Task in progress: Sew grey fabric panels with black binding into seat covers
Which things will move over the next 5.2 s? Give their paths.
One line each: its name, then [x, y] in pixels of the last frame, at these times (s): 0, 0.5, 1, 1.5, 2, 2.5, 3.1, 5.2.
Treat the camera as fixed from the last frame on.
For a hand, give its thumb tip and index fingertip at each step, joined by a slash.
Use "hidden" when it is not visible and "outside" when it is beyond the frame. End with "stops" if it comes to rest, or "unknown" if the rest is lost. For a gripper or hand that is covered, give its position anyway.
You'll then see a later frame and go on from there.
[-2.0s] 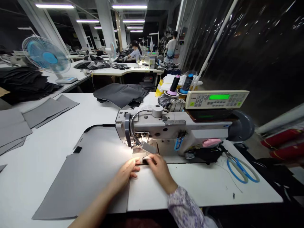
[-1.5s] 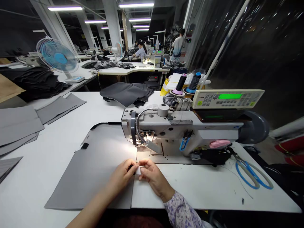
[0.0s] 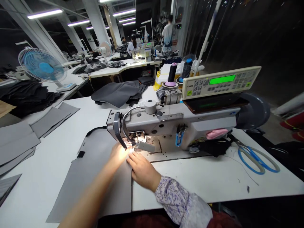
grey and black fabric panel with binding: [95, 174] [94, 172] [97, 164] [101, 158] [101, 148] [102, 141] [103, 136] hidden
left hand: [128, 146]/[130, 146] [127, 155]/[132, 152] [128, 149]/[131, 149] [99, 171]/[101, 161] [99, 161]/[101, 152] [102, 151]/[103, 144] [104, 145]/[104, 139] unknown
right hand: [133, 169]/[129, 164] [129, 180]/[127, 178] [129, 190]/[124, 186] [130, 186]/[123, 181] [133, 178]/[129, 178] [135, 170]/[132, 168] [137, 162]/[133, 161] [134, 181]/[130, 175]

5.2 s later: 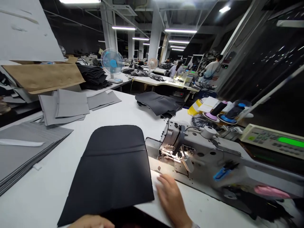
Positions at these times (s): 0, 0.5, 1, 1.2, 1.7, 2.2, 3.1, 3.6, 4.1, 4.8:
grey and black fabric panel with binding: hidden [113, 170] [104, 172] [97, 167] [99, 167] [104, 167] [112, 170] [118, 172] [110, 162] [103, 154]
blue-handled scissors: hidden hidden hidden [166, 192] [162, 187] [162, 185] [167, 179] [149, 181] [130, 170] [115, 192]

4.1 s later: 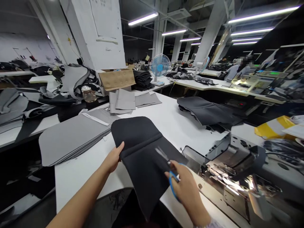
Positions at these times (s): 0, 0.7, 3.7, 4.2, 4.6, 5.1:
grey and black fabric panel with binding: [145, 155] [141, 146] [203, 105] stops
blue-handled scissors: [172, 171] [159, 183] hidden hidden hidden hidden
large rounded grey fabric panel: [74, 135] [74, 135] hidden hidden [134, 150] [149, 163]
grey rectangular pocket piece: [125, 99] [125, 99] [125, 99] [125, 99] [159, 144] [174, 165]
left hand: [126, 141]/[131, 148] [131, 149]/[140, 151] unknown
right hand: [169, 174]/[170, 164] [162, 186]/[156, 175] [178, 175]/[177, 166] [150, 175]/[157, 174] [165, 166]/[164, 162] [172, 195]/[173, 198]

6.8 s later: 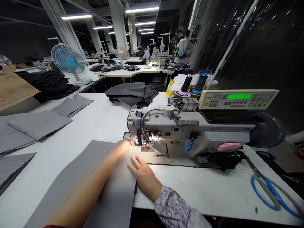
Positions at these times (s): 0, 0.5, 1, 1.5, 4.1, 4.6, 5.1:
large rounded grey fabric panel: [90, 187] [90, 185] [92, 182] [95, 174] [105, 160] stops
left hand: [134, 148]/[132, 148] [135, 148]/[134, 145] [134, 159]/[139, 155] [134, 157]/[138, 154] [137, 147]/[138, 150] [131, 157]/[139, 153] [137, 162]/[141, 158]
right hand: [136, 171]/[129, 165] [140, 168]/[134, 164] [139, 180]/[137, 184] [139, 171]/[138, 177] [135, 183]/[135, 174] [153, 156]/[152, 155] [174, 148]/[170, 148]

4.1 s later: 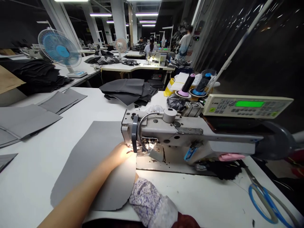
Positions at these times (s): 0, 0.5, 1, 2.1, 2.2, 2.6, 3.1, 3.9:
large rounded grey fabric panel: [95, 166] [91, 175] [87, 177] [82, 186] [83, 186] [90, 179] [95, 172] [98, 164]
small black fabric tab: hidden hidden [164, 149] [133, 171] [134, 173] [121, 166] hidden hidden
small white label: hidden hidden [170, 151] [140, 169] [141, 171] [130, 166] [134, 154] [133, 154]
left hand: [132, 150]/[133, 154] [125, 161]/[134, 157] [131, 168]/[136, 163] [135, 162]/[138, 171] [135, 164]/[138, 173] [129, 163]/[129, 165] [131, 148]/[130, 149] unknown
right hand: [128, 192]/[129, 182] [149, 161]/[148, 160] [172, 154]/[168, 153] [173, 165]/[173, 158] [162, 169]/[161, 163] [132, 175]/[131, 167] [120, 189]/[122, 167] [113, 183]/[121, 158]

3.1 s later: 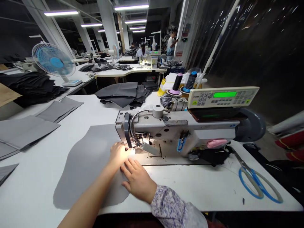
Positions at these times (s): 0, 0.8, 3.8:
large rounded grey fabric panel: [94, 166] [96, 158] [113, 146]
right hand: [120, 185]/[122, 165] [114, 181]/[120, 157] [179, 218]/[178, 219]

